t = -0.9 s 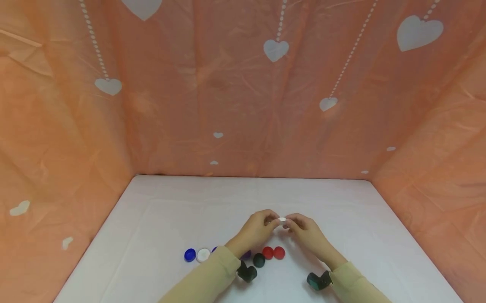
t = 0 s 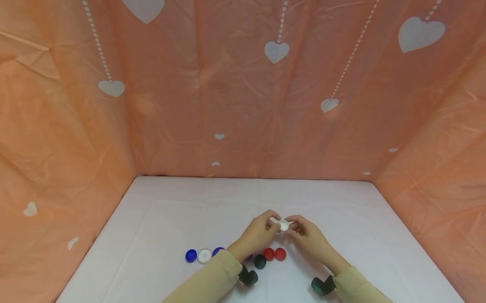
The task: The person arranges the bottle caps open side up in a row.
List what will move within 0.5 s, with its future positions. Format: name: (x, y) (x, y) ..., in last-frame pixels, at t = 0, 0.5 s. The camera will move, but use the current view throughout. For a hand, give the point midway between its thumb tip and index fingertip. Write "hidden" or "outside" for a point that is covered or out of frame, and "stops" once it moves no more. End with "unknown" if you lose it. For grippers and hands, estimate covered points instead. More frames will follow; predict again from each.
small white bottle cap: (284, 226) (292, 242)
left hand: (278, 224) (287, 244)
right hand: (283, 227) (288, 245)

